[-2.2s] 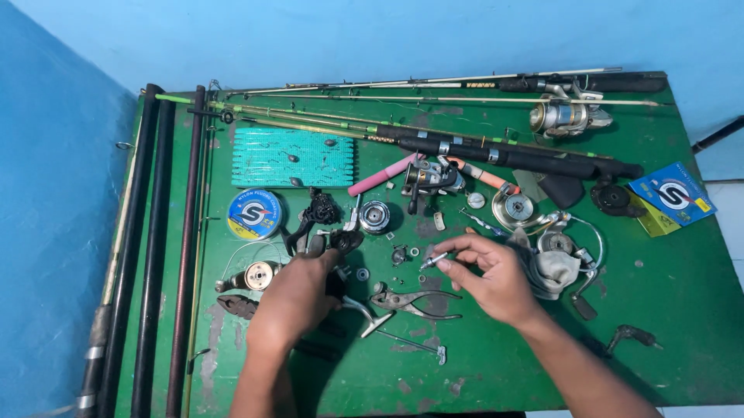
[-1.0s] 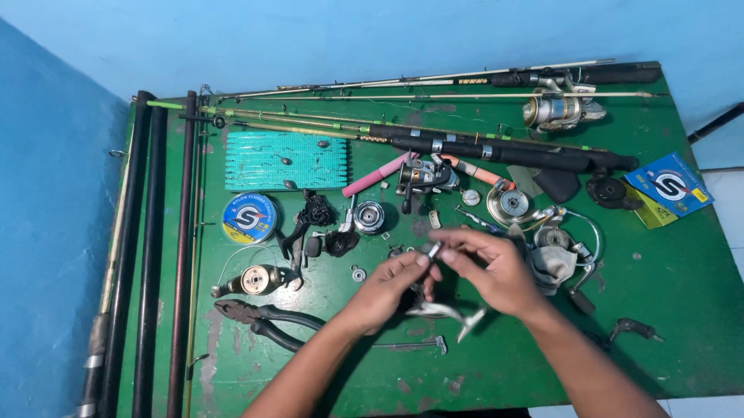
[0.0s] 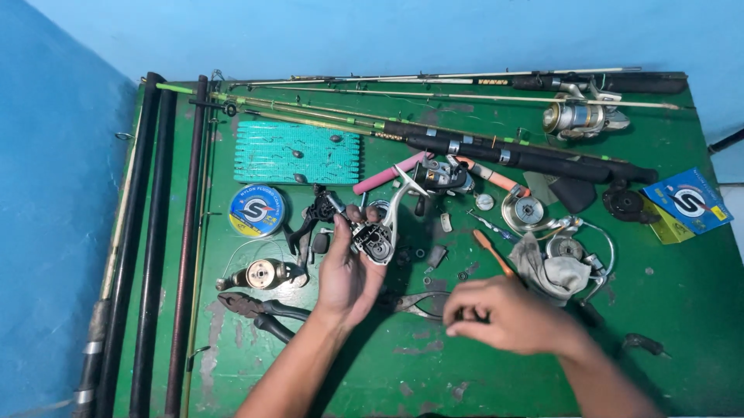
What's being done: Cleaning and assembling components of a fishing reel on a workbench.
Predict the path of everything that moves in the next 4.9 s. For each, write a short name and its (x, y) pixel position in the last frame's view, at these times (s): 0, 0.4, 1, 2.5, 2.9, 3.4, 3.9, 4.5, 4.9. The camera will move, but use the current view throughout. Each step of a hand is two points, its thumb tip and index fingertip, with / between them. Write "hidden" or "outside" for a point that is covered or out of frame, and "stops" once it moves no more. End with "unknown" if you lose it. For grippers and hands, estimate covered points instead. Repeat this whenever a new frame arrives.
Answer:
silver open reel body: (377, 240) (382, 237) (392, 246) (349, 227) (391, 246) (419, 256) (418, 264) (417, 266) (415, 259)
small metal pinion shaft: (337, 207) (337, 207) (361, 219) (305, 189) (367, 213) (398, 227) (399, 235) stops
thin metal main shaft with end block: (474, 316) (420, 261) (412, 259) (446, 252) (434, 293) (476, 290) (441, 299) (436, 293) (427, 309)
left hand: (339, 218)/(354, 216) (337, 222)/(358, 224) (351, 228)/(374, 233) (304, 204)/(330, 202) (357, 216)/(381, 222) (389, 226)/(410, 230) (393, 236)/(413, 245) (393, 237)/(413, 246) (387, 233)/(405, 236)
right hand: (450, 334)/(450, 329) (453, 282)/(452, 269) (442, 278)/(441, 269) (444, 256)/(435, 242) (440, 286)/(432, 283) (448, 278)/(444, 271) (420, 265)/(414, 262) (424, 257)/(422, 256) (418, 279)/(415, 261)

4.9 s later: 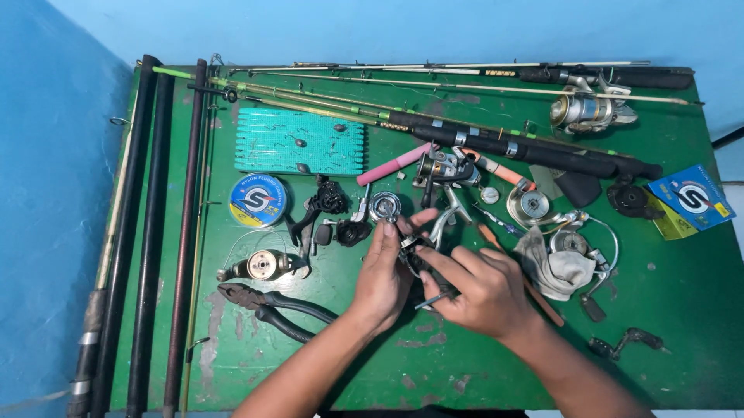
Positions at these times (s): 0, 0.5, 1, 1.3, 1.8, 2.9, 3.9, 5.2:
silver open reel body: (418, 251) (400, 236) (394, 234) (397, 236) (335, 205) (385, 232) (416, 255) (408, 248)
small metal pinion shaft: (400, 229) (370, 210) (360, 208) (364, 208) (295, 189) (351, 201) (396, 224) (384, 217)
thin metal main shaft with end block: (434, 300) (446, 248) (416, 248) (432, 240) (404, 270) (448, 248) (450, 262) (427, 290)
small round silver gear: (384, 278) (384, 278) (384, 278) (384, 278) (384, 278) (415, 248) (419, 262) (407, 254)
left hand: (391, 224)/(409, 228) (364, 214)/(387, 208) (351, 211)/(375, 218) (357, 214)/(382, 220) (282, 191)/(307, 189) (343, 207)/(370, 208) (389, 222)/(413, 231) (379, 218)/(401, 227)
right hand: (423, 270)/(420, 252) (466, 261)/(453, 258) (437, 268)/(433, 252) (450, 259)/(441, 232) (409, 264)/(430, 280) (425, 254)/(421, 242) (423, 256)/(411, 246) (418, 273)/(413, 261)

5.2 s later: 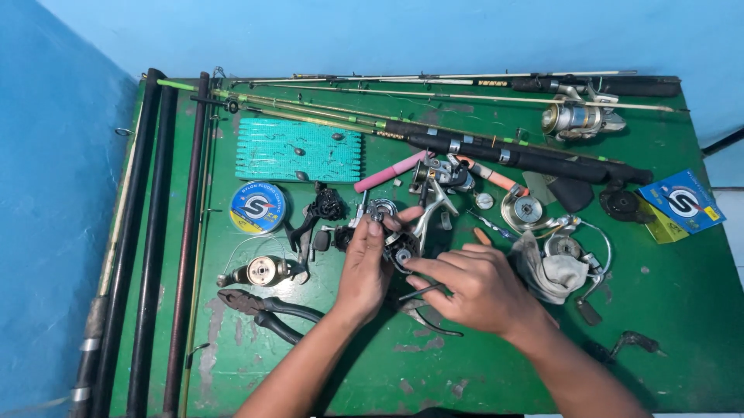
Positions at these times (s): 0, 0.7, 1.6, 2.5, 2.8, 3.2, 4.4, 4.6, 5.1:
silver open reel body: (403, 251) (384, 236) (375, 227) (374, 227) (378, 225) (411, 260) (419, 297) stops
small metal pinion shaft: (379, 221) (351, 210) (331, 193) (336, 202) (343, 203) (403, 226) (424, 259) stops
thin metal main shaft with end block: (421, 291) (432, 224) (445, 246) (419, 237) (421, 222) (452, 210) (446, 249) (439, 252) (426, 266)
small round silver gear: (402, 257) (386, 242) (378, 234) (376, 232) (380, 231) (409, 267) (415, 300) (414, 298) (417, 303)
left hand: (375, 222)/(396, 230) (347, 210)/(373, 211) (333, 203)/(354, 198) (334, 211)/(358, 209) (341, 215)/(364, 211) (394, 231)/(415, 242) (432, 256)/(441, 279) (401, 239)/(437, 258) (397, 239)/(439, 259)
right hand: (412, 275)/(407, 263) (462, 234)/(438, 225) (436, 252)/(430, 235) (443, 251)/(432, 238) (442, 248)/(433, 233) (470, 237)/(460, 234) (447, 250)/(441, 237) (448, 246)/(446, 238) (438, 258)/(437, 253)

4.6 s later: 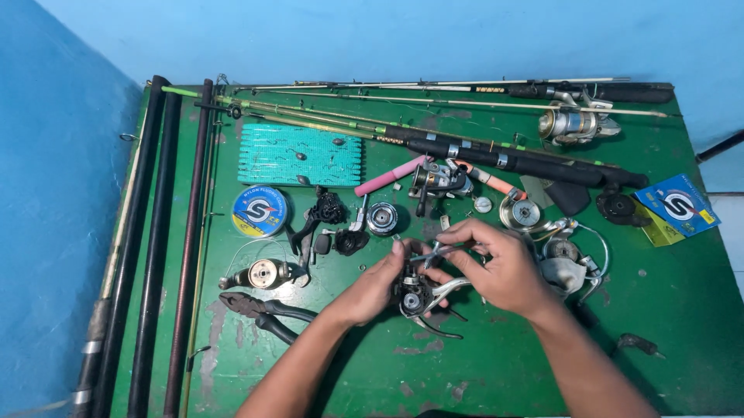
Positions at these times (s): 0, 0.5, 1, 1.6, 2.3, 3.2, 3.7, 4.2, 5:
silver open reel body: (414, 296) (418, 300) (421, 302) (395, 257) (382, 238) (382, 237) (376, 230) (382, 235) (381, 235)
small metal pinion shaft: (414, 262) (418, 264) (396, 249) (372, 232) (351, 225) (353, 224) (344, 221) (349, 225) (349, 225)
thin metal main shaft with end block: (435, 254) (422, 268) (425, 269) (444, 235) (406, 250) stops
small round silver gear: (410, 301) (414, 305) (418, 308) (398, 263) (385, 241) (386, 241) (380, 235) (385, 240) (385, 239)
left hand: (398, 242)/(433, 260) (394, 242)/(436, 262) (416, 252)/(452, 278) (360, 220)/(398, 235) (337, 220)/(371, 221) (337, 219)/(373, 219) (328, 217)/(363, 216) (328, 217)/(358, 215) (328, 217)/(355, 214)
right hand: (444, 248)/(442, 241) (434, 260)/(433, 255) (431, 264)/(429, 259) (469, 246)/(455, 233) (423, 256)/(411, 248) (419, 255)/(409, 244) (422, 261)/(413, 245) (420, 260)/(416, 241) (422, 262)/(414, 247)

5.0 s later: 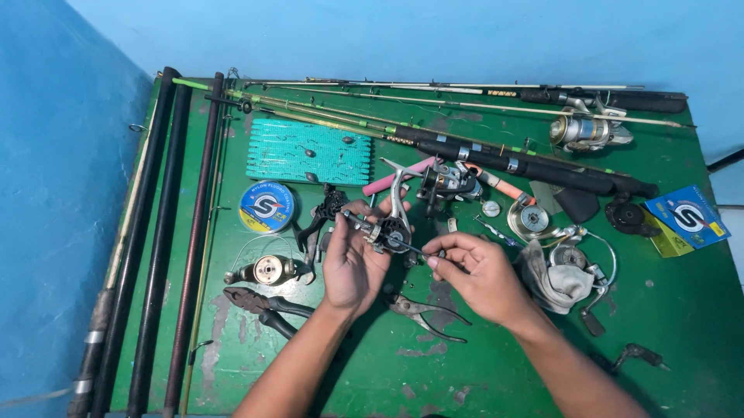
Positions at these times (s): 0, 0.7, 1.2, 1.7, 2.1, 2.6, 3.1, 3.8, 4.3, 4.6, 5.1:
silver open reel body: (393, 235) (393, 232) (402, 237) (408, 241) (411, 242) (411, 243) (410, 242) (411, 242) (416, 240) (416, 244) (419, 255)
small metal pinion shaft: (362, 224) (363, 224) (371, 231) (378, 233) (382, 235) (383, 237) (380, 235) (379, 241) (386, 240) (388, 235) (396, 239)
thin metal main shaft with end block: (415, 248) (415, 244) (408, 244) (400, 242) (401, 245) (400, 245) (396, 241) (386, 242) (389, 241) (392, 239) (396, 239)
small round silver gear: (396, 239) (396, 236) (404, 242) (412, 247) (414, 248) (414, 249) (414, 248) hidden hidden hidden hidden
left hand: (341, 215)/(368, 213) (339, 214)/(370, 211) (335, 221)/(382, 216) (351, 222)/(391, 218) (357, 224)/(396, 221) (359, 229)/(397, 219) (385, 230)/(400, 217) (408, 241)/(404, 215) (414, 244)/(410, 211) (411, 246)/(410, 210) (406, 247)/(429, 217)
right hand: (432, 264)/(425, 249) (432, 258)/(429, 238) (433, 253)/(423, 234) (423, 252)/(427, 239) (423, 251)/(429, 239) (426, 251)/(428, 245) (426, 247)/(422, 245) (424, 248)/(425, 252) (420, 258)/(418, 252) (421, 259)/(420, 252) (425, 265)/(422, 259)

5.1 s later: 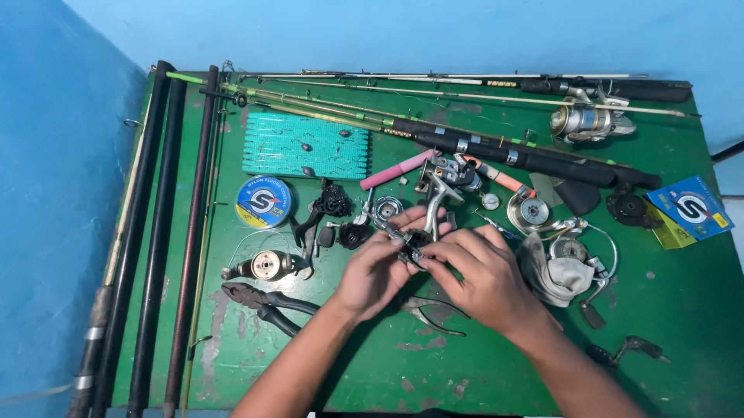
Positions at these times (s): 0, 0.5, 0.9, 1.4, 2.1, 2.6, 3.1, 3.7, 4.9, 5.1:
left hand: (403, 238)/(427, 208) (398, 232)/(427, 213) (399, 234)/(425, 218) (395, 227)/(423, 219) (397, 230)/(429, 218) (401, 237)/(428, 225) (410, 236)/(432, 215) (416, 267)/(416, 209) (422, 258)/(419, 217) (422, 266)/(421, 226)
right hand: (423, 257)/(419, 251) (426, 263)/(422, 257) (428, 261)/(425, 253) (420, 283)/(427, 262) (421, 271)/(420, 260) (428, 261)/(423, 254) (428, 263)/(430, 261) (423, 258)/(424, 257) (444, 266)/(463, 238) (482, 217)/(496, 190)

